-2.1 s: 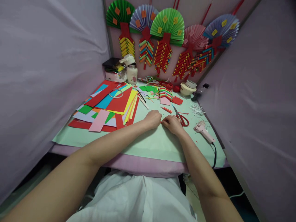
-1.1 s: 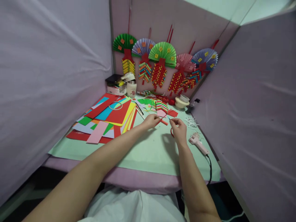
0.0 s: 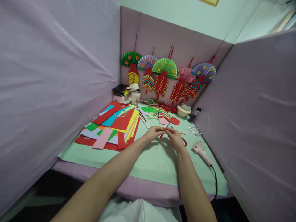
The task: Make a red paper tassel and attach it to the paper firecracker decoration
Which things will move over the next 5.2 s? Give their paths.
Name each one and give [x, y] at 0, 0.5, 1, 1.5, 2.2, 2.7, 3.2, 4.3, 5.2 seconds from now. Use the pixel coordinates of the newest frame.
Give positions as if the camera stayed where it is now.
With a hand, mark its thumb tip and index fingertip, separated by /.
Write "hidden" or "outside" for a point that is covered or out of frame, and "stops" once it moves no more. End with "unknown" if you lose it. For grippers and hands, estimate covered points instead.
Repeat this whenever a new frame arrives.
right hand: [165, 130]/[164, 129] [165, 130]/[164, 132] [167, 129]/[164, 129] [166, 129]/[164, 129] [165, 132]/[166, 134] [165, 132]/[164, 133] [166, 129]/[164, 129] [163, 131]/[162, 134] [161, 133]/[161, 136]

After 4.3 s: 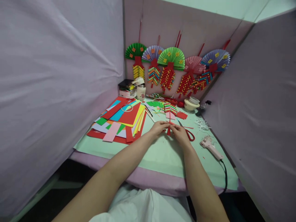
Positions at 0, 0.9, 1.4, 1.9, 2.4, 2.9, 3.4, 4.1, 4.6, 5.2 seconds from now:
right hand: [170, 125]/[169, 128] [168, 126]/[168, 129] [166, 128]/[166, 130] [168, 126]/[166, 129] [171, 124]/[168, 127] [171, 124]/[168, 126] [180, 114]/[178, 115] [157, 107]/[154, 105] [158, 105]/[159, 104] [158, 104]/[158, 103]

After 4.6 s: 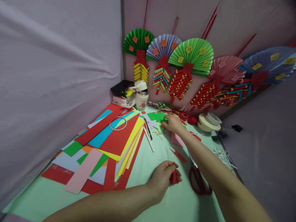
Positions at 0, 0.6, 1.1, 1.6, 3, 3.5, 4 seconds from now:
large green paper scrap: [161, 118] [163, 114] [165, 110] hidden [162, 118] stops
right hand: [162, 123]/[164, 120] [162, 118]/[162, 116] [170, 111]/[171, 112] [153, 123]/[151, 114] [155, 120]/[149, 118] [160, 127]/[156, 125] [182, 135]/[182, 129]

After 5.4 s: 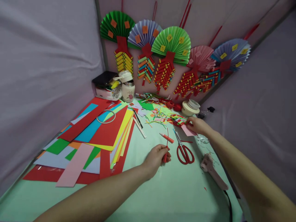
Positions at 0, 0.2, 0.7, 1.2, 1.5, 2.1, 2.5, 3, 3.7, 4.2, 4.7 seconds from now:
paper firecracker decoration with pink top: [181, 122] [179, 122] [175, 119] stops
right hand: [188, 125]/[187, 124] [181, 123]/[181, 122] [160, 118]/[156, 116] [160, 116]/[157, 115] [165, 112]/[165, 109] [171, 107]/[172, 109] [166, 109]/[167, 110] [164, 116]/[163, 115] [173, 103]/[173, 104] [163, 105]/[160, 105] [160, 105]/[157, 103]

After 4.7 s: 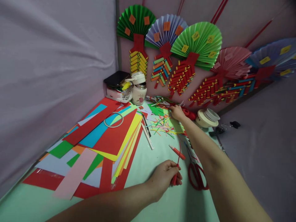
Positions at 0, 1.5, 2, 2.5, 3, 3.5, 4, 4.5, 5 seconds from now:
paper firecracker decoration with pink top: [187, 139] [187, 139] [187, 139] [187, 139] [187, 139] [187, 139] [187, 139] [187, 139] [204, 161]
bunch of thin colored paper strips: [163, 126] [163, 126] [159, 125] [163, 120] [166, 120] stops
right hand: [172, 111]/[169, 108] [157, 112]/[157, 108] [161, 128]/[158, 124] [165, 120]/[165, 120] [166, 124]/[166, 116] [173, 122]/[173, 117] [174, 131]/[172, 124] [174, 128]/[172, 123] [188, 133]/[186, 128]

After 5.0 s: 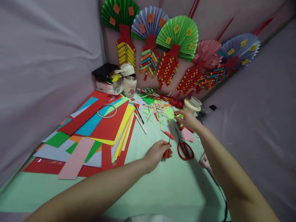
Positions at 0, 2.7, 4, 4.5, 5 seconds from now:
red paper tassel: [166, 152] [120, 113] [158, 144] [156, 146] [152, 150]
paper firecracker decoration with pink top: [182, 125] [191, 117] [182, 123] stops
left hand: [170, 145]/[170, 147] [122, 118]/[122, 115] unknown
right hand: [175, 117]/[173, 113] [194, 124]/[196, 128] [161, 138]/[153, 140] [158, 139]/[151, 142] [153, 142]/[148, 146]

